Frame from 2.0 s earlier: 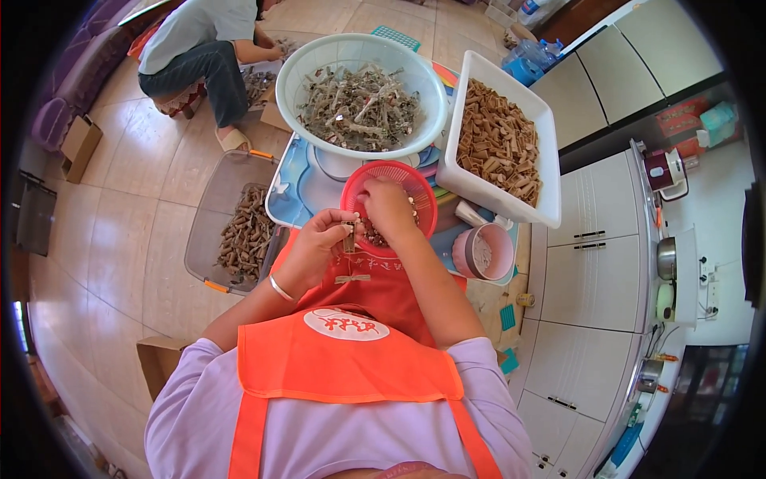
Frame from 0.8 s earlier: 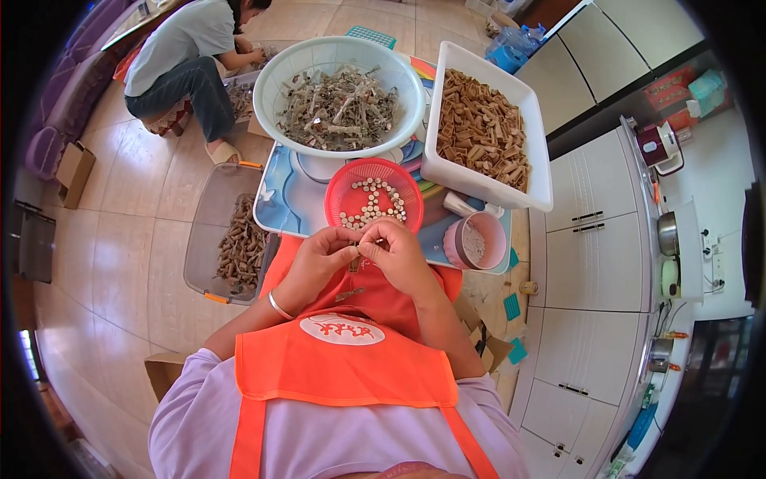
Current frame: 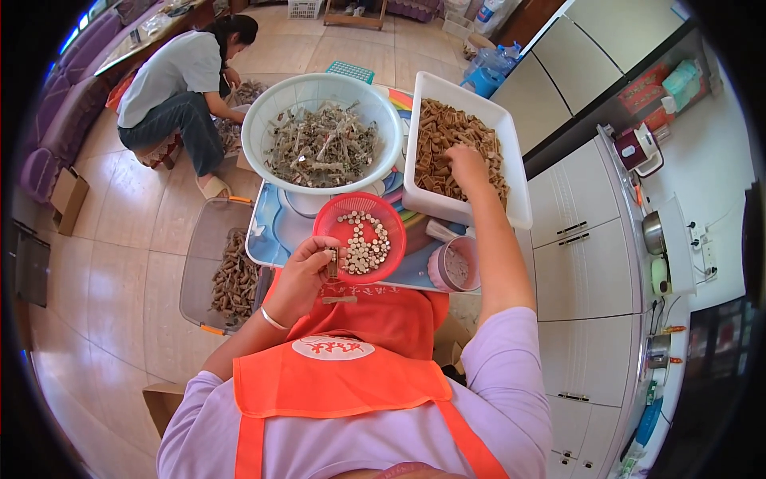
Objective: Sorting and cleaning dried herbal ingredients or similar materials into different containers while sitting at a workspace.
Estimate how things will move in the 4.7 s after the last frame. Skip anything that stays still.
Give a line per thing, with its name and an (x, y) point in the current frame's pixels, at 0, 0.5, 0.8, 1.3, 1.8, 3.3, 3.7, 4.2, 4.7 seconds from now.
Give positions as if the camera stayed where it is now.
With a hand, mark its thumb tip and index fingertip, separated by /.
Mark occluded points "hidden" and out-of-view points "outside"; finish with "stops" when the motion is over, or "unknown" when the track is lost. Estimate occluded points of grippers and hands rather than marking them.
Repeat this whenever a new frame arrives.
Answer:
metal clip strip with translucent tail: (333, 265) (342, 254) (352, 257) (354, 271) hidden hidden hidden hidden hidden
brown tubular sleeve: hidden (406, 198) (370, 250) (357, 261) (361, 266) (370, 292) (364, 294) stops
left hand: (328, 252)/(335, 244) (337, 241)/(343, 232) (348, 253)/(350, 239) (356, 269)/(351, 248) (356, 275)/(356, 252) (365, 278)/(373, 269) (361, 283)/(364, 275) (356, 278)/(363, 273) (350, 277)/(366, 267)
right hand: (455, 161)/(448, 157) (403, 209)/(409, 195) (370, 264)/(372, 248) (361, 277)/(363, 255) (367, 280)/(367, 258) (456, 252)/(452, 249) (463, 253)/(460, 249) (385, 281)/(387, 279) (376, 280)/(379, 278)

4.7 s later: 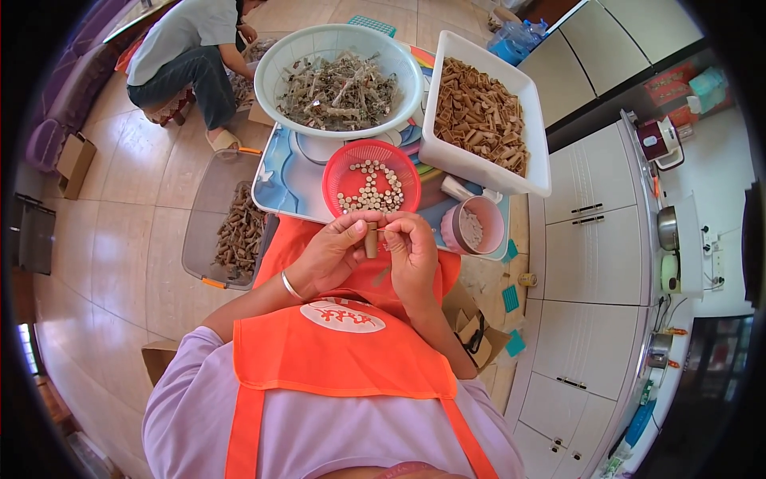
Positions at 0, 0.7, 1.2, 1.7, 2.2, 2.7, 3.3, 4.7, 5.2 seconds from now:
brown tubular sleeve: (371, 241) (375, 241) (379, 241) (374, 245) (376, 248) (329, 234) hidden hidden hidden
left hand: (360, 225)/(378, 216) (366, 229)/(385, 214) (370, 231)/(381, 218) (369, 232)/(376, 223) (373, 236)/(380, 229) (317, 219)/(329, 210) (198, 227)/(197, 230) (342, 213)/(346, 190) (330, 232)/(340, 207)
right hand: (387, 231)/(391, 230) (390, 231)/(395, 230) (391, 234)/(396, 232) (387, 238)/(392, 235) (390, 242)/(395, 239) (370, 242)/(380, 222) (452, 100)/(447, 92) (423, 106)/(424, 96) (383, 153)/(387, 143)

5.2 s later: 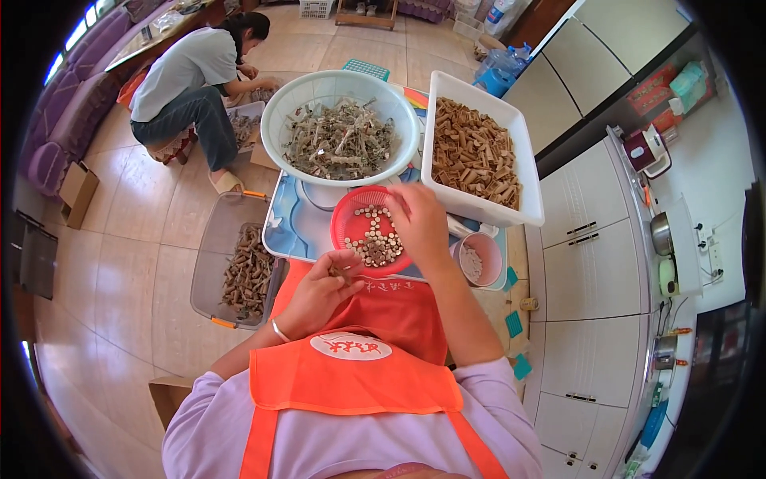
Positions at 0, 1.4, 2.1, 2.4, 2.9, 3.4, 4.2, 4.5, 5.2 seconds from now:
metal clip strip with translucent tail: hidden (392, 175) (392, 254) (383, 260) (385, 259) (379, 263) (380, 271) (382, 271) (381, 277)
small brown insert piece: (336, 272) (317, 256) (369, 250) (370, 253) (372, 257) (374, 261) hidden hidden hidden
left hand: (341, 276)/(350, 251) (330, 261)/(329, 254) (386, 251)/(388, 247) (380, 259)/(381, 254) (383, 262)/(384, 261) (375, 265)/(381, 243) (380, 284)/(376, 263) (384, 284)/(378, 263) (383, 288)/(384, 271)
right hand: (388, 200)/(391, 190) (387, 161)/(390, 147) (402, 260)/(410, 240) (386, 273)/(390, 260) (393, 273)/(396, 259) (399, 263)/(391, 263) (390, 274)/(389, 280) (390, 276)/(390, 282) (386, 285)/(387, 284)

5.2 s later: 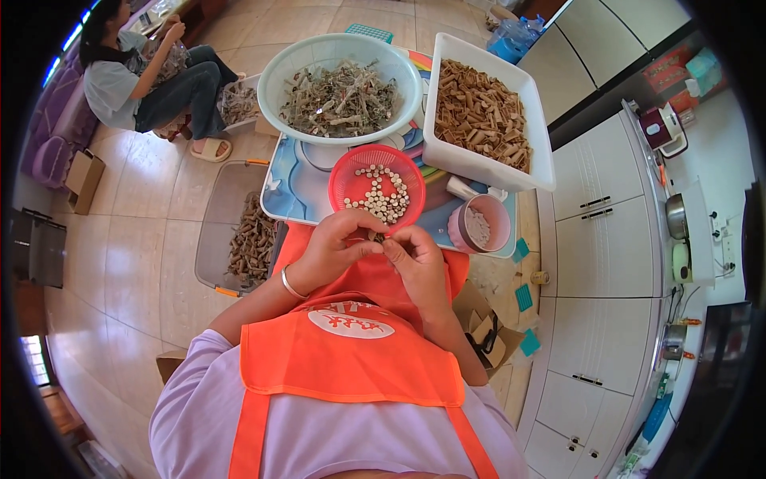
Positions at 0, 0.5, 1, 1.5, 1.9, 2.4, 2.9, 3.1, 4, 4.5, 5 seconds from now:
metal clip strip with translucent tail: (377, 237) (376, 227) (372, 225) (341, 229) (343, 220) (352, 221) (357, 237) (355, 240) (353, 226) (353, 225) (345, 224)
small brown insert piece: hidden hidden (369, 222) (340, 225) (343, 217) hidden hidden hidden hidden hidden hidden
small cream round disc: hidden hidden hidden hidden hidden (351, 202) (358, 216) (357, 221) (354, 210) hidden hidden
left hand: (379, 248)/(380, 230) (375, 233)/(379, 214) (362, 220)/(368, 202) (333, 217)/(341, 204) (332, 204)/(344, 194) (345, 205)/(353, 192) (353, 217)/(359, 207) (353, 221)/(360, 212) (348, 208)/(355, 202) (348, 206)/(355, 199) (341, 204)/(348, 198)
right hand: (383, 246)/(385, 245) (379, 245)/(384, 229) (387, 244)/(391, 237) (354, 255)/(355, 229) (377, 180)/(376, 178) (359, 202)/(364, 196) (364, 223)/(369, 218) (363, 227)/(365, 222) (382, 189)/(379, 187) (386, 192)/(382, 185) (386, 194)/(384, 190)

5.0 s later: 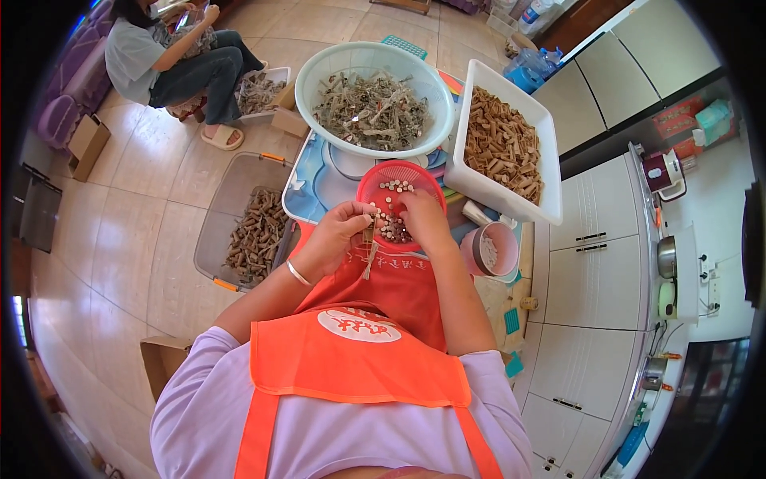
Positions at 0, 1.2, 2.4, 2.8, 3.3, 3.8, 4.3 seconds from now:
metal clip strip with translucent tail: (367, 235) (367, 243) (372, 244) (372, 250) (383, 255) (386, 260) (371, 241)
left hand: (366, 214)/(373, 210) (368, 227)/(373, 221) (373, 227)/(378, 220) (375, 232)/(379, 225) (386, 242)/(390, 235) (389, 247)/(396, 239) (371, 225)/(378, 219)
right hand: (405, 210)/(404, 205) (379, 230)/(381, 223) (383, 229)/(387, 224) (383, 234)/(385, 228) (394, 241)/(397, 238) (396, 244)/(411, 234) (447, 221)/(451, 215)

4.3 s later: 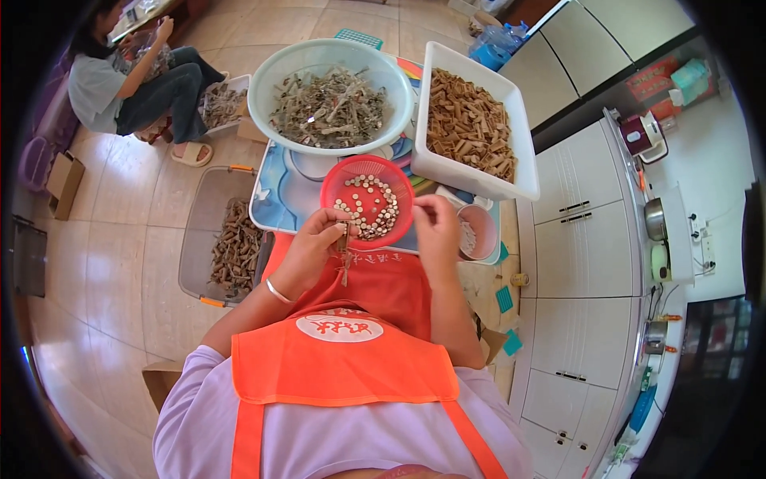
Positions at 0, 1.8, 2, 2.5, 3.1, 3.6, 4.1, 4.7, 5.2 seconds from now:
metal clip strip with translucent tail: (342, 241) (356, 227) (366, 229) (372, 229) (374, 228) (370, 211) (374, 214) hidden hidden
brown tubular sleeve: hidden hidden (491, 138) (459, 153) (382, 211) (381, 212) (384, 219) (378, 243) (363, 242)
left hand: (340, 225)/(347, 217) (353, 212)/(360, 206) (360, 213)/(366, 208) (370, 211)/(377, 205) (371, 213)/(376, 205) (375, 216)/(374, 196) (377, 222)/(377, 196) (373, 243)/(375, 228) (357, 226)/(370, 218)
right hand: (419, 210)/(422, 204) (482, 145)/(492, 140) (484, 143)/(491, 141) (456, 166)/(459, 152) (383, 225)/(384, 202) (383, 231)/(393, 223) (381, 237)/(392, 225) (375, 256)/(387, 240) (468, 229)/(467, 220)

